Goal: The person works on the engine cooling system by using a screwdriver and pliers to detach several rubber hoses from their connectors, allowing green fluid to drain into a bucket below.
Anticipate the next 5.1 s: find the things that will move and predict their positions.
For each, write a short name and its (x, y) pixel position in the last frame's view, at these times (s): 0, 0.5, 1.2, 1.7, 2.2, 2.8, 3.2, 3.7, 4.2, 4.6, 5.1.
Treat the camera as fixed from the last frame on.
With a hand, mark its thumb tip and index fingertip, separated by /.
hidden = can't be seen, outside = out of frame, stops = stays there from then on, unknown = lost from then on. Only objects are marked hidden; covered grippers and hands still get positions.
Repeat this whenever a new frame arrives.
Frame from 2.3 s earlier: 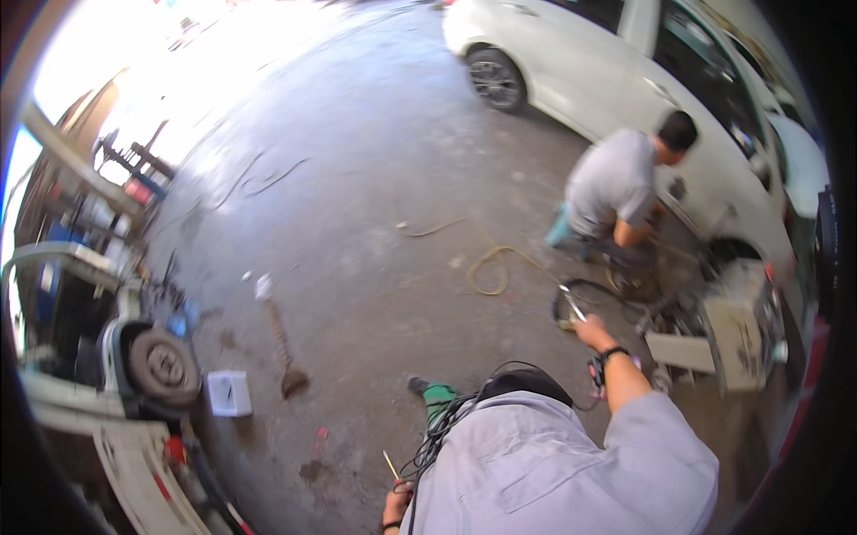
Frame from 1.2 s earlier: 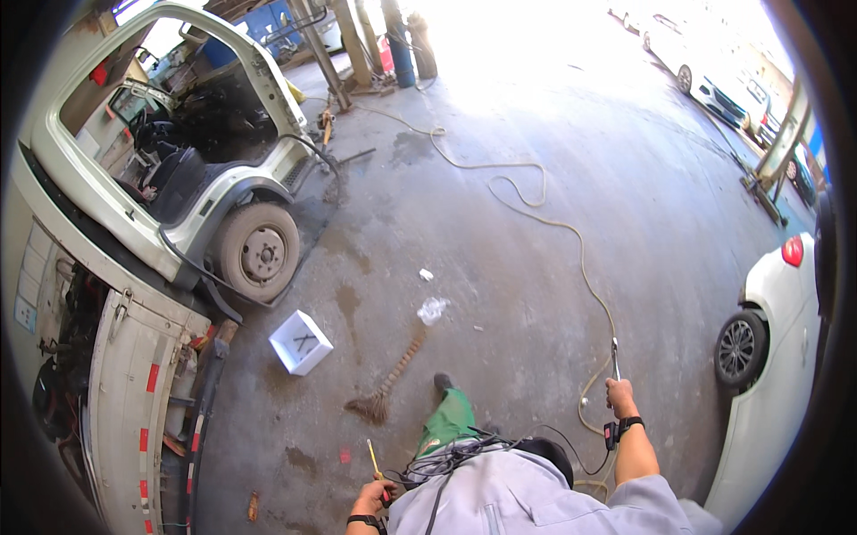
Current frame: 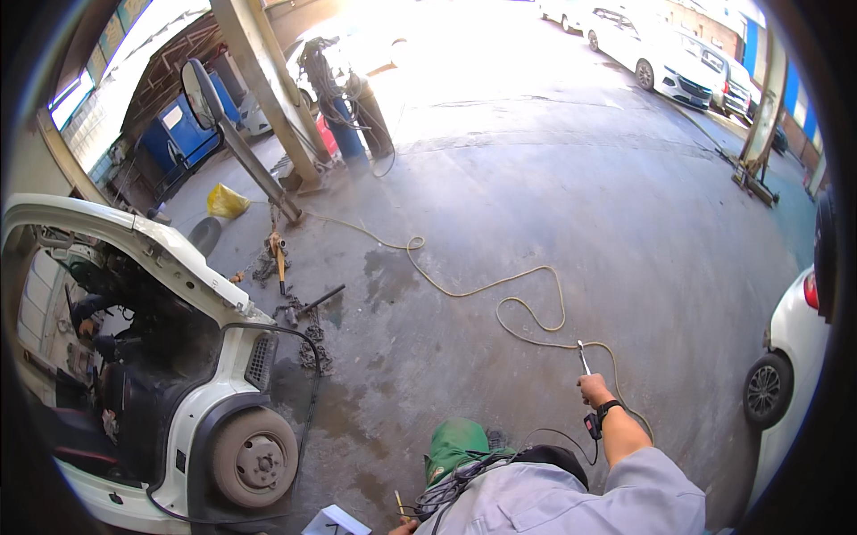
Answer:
silver slip-joint pliers: (585, 364) (609, 327) (512, 213) (435, 175) (388, 150) (341, 134) (315, 138) (280, 153) (247, 171) (233, 172) (214, 172)
yellow flathead screwdriver with red and black handle: (403, 516) (369, 431) (364, 376) (352, 342) (310, 284) (354, 230) (324, 229) (301, 215) (314, 206) (288, 215) (281, 223)
left hand: (412, 514)/(409, 514) (381, 437)/(380, 442) (379, 379)/(378, 381) (365, 342)/(364, 345) (319, 284)/(320, 287) (361, 222)/(363, 226) (328, 225)/(330, 225) (307, 209)/(308, 206) (315, 205)/(318, 197) (291, 211)/(290, 211) (284, 217)/(286, 215)
right hand: (579, 382)/(578, 387) (596, 333)/(595, 335) (508, 223)/(508, 225) (434, 180)/(434, 183) (388, 158)/(388, 159) (342, 140)/(344, 142) (318, 141)/(320, 142) (283, 155)/(287, 154) (252, 170)/(256, 167) (238, 173)/(240, 171) (219, 175)/(221, 172)

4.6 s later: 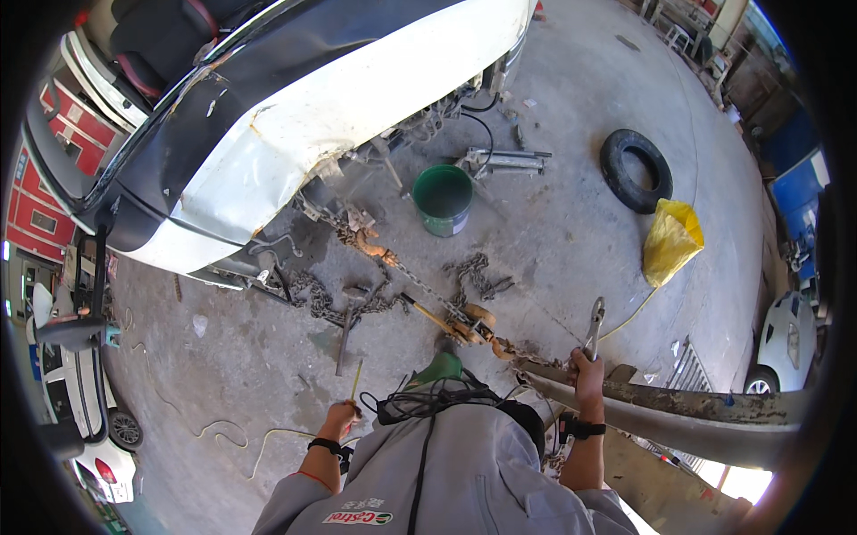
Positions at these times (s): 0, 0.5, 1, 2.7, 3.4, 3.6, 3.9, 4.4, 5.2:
silver slip-joint pliers: (592, 334) (626, 277) (586, 170) (439, 149) (432, 139) (450, 129) (447, 109) (424, 109) (419, 105)
yellow flathead screwdriver with red and black handle: (352, 400) (346, 381) (382, 398) (344, 221) (340, 220) (340, 221) (338, 223) stops
left hand: (356, 408)/(359, 407) (356, 393)/(354, 398) (397, 394)/(390, 402) (344, 225)/(337, 215) (339, 221)/(333, 217) stops
right hand: (576, 348)/(576, 359) (606, 289)/(608, 303) (578, 191)/(585, 198) (458, 161)/(453, 168) (452, 149)/(439, 158) (467, 142)/(453, 147) (468, 126)/(455, 121) (445, 128)/(438, 112) (436, 131)/(432, 112)

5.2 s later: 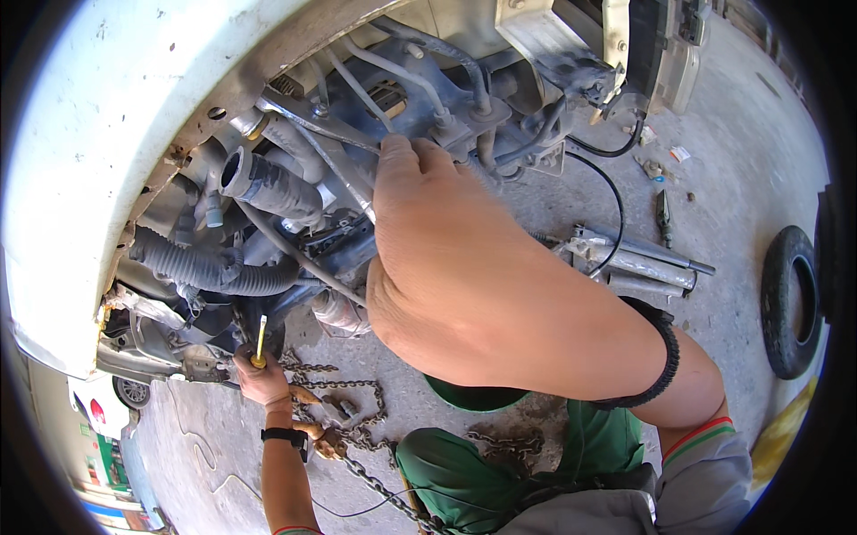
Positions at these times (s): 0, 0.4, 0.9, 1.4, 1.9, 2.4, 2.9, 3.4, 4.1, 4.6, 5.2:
silver slip-joint pliers: (321, 138) (315, 139) (288, 125) (289, 134) (311, 163) (312, 164) (317, 162) (307, 162) (329, 155) (362, 140) (400, 118)
yellow flathead screwdriver with red and black handle: (258, 358) (254, 357) (374, 339) (354, 355) (330, 344) (332, 344) (322, 330) (242, 392) (253, 402) (252, 373) (282, 217)
left hand: (260, 352)/(249, 350) (259, 347)/(245, 347) (408, 305)/(415, 287) (425, 326)/(401, 291) (389, 309)/(362, 280) (396, 296)/(368, 286) (389, 294)/(365, 267) (268, 365)/(261, 351) (273, 377)/(269, 366) (286, 346)/(250, 296) (330, 223)/(255, 126)
right hand: (404, 265)/(405, 169) (367, 256)/(392, 177) (300, 249)/(316, 199) (320, 260)/(336, 205) (349, 303)/(406, 174) (348, 309)/(406, 204) (359, 273)/(393, 235) (379, 264)/(398, 218) (409, 247)/(430, 212) (436, 244)/(460, 209) (472, 226)/(500, 203)

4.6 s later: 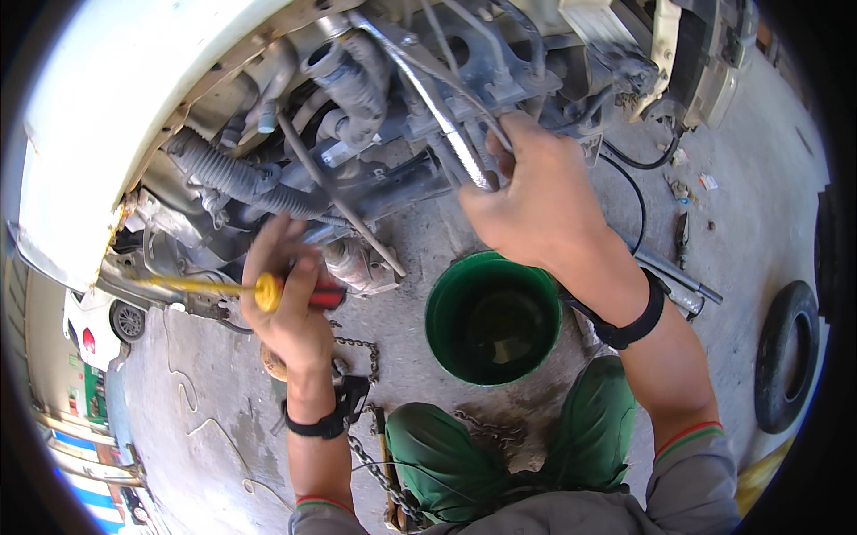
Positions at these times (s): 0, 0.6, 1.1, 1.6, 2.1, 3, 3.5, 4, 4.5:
silver slip-joint pliers: (422, 83) (462, 68) (465, 71) (466, 77) (449, 88) (421, 94) (407, 93) stops
yellow flathead screwdriver with red and black handle: (264, 292) (337, 132) (356, 104) (346, 109) (338, 114) (320, 127) (314, 130) (312, 128) (322, 127)
left hand: (306, 267)/(279, 214) (383, 144)/(329, 47) (396, 99)/(314, 12) (386, 126)/(333, 15) (373, 126)/(335, 40) (367, 129)/(325, 60) (357, 137)/(317, 52) (355, 137)/(315, 56) (371, 132)/(313, 52)
right hand: (476, 189)/(501, 164) (513, 175)/(541, 161) (498, 180)/(525, 166) (484, 185)/(509, 169) (459, 187)/(483, 162) (448, 198)/(475, 174) (452, 197)/(472, 155) (454, 190)/(478, 158) (452, 194)/(479, 158)

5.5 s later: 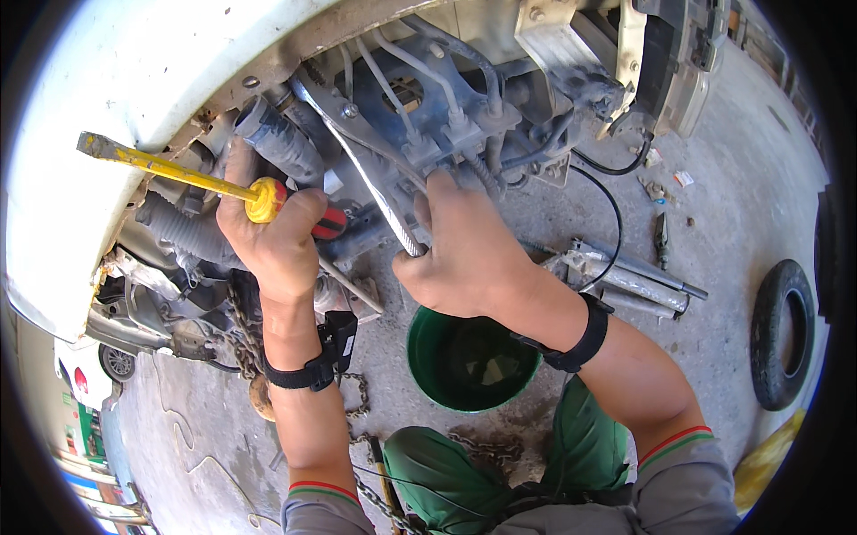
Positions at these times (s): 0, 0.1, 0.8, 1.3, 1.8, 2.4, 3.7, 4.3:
silver slip-joint pliers: (359, 147) (361, 144) (367, 143) (386, 150) (364, 157) (348, 142) (357, 144) (385, 152)
yellow flathead screwdriver with red and black handle: (261, 198) (262, 196) (285, 194) (292, 199) (319, 297) (328, 228) (265, 201) (278, 200)
left hand: (306, 193)/(287, 128) (305, 194)/(291, 133) (325, 207)/(269, 109) (336, 211)/(287, 113) (379, 257)/(327, 194) (387, 182)/(384, 177) (298, 191)/(245, 114) (301, 178)/(264, 117)
right hand: (414, 249)/(438, 219) (415, 248)/(439, 219) (414, 246)/(438, 196) (431, 257)/(444, 209) (401, 271)/(426, 192) (420, 245)/(440, 215) (426, 236)/(431, 193) (445, 241)/(457, 189)

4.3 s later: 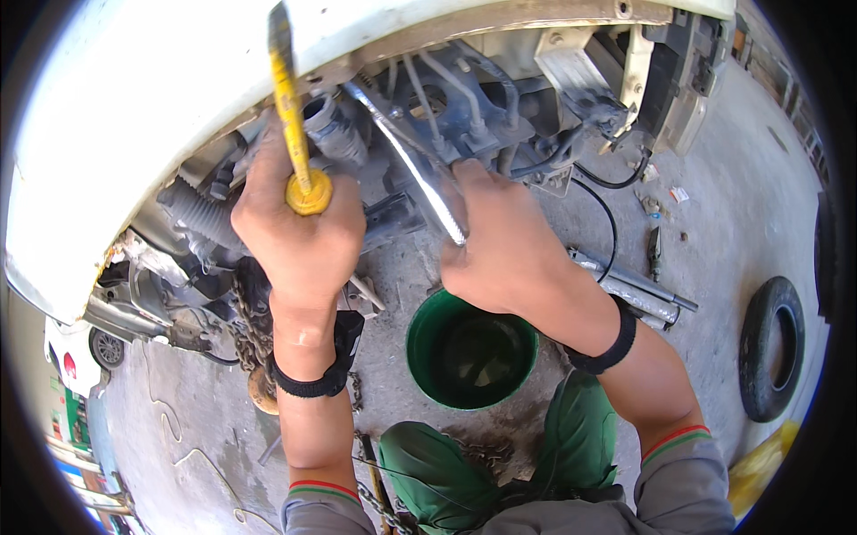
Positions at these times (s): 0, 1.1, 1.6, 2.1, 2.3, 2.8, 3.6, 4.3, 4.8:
silver slip-joint pliers: (410, 151) (473, 145) (480, 142) (471, 142) (482, 143) (461, 157) (404, 165) (403, 191) (382, 160)
yellow flathead screwdriver with red and black handle: (308, 189) (380, 153) (364, 154) (354, 157) (349, 159) (340, 159) (322, 200) (305, 223) (292, 280)
short gray rubber hose: (333, 131) (333, 131) (333, 131) (333, 131) (333, 131) (333, 131) (333, 131) (335, 137) (350, 254)
left hand: (332, 169)/(300, 107) (380, 170)/(328, 75) (365, 174)/(338, 77) (366, 169)/(345, 88) (356, 175)/(337, 89) (354, 177)/(338, 92) (365, 177)/(314, 121) (360, 197)/(319, 156) (363, 279)/(339, 225)
right hand: (461, 239)/(474, 191) (486, 211)/(482, 177) (487, 207)/(481, 181) (480, 214)/(476, 186) (484, 221)/(479, 192) (466, 221)/(469, 191) (440, 251)/(453, 187) (422, 290)/(432, 237) (418, 258)/(474, 164)

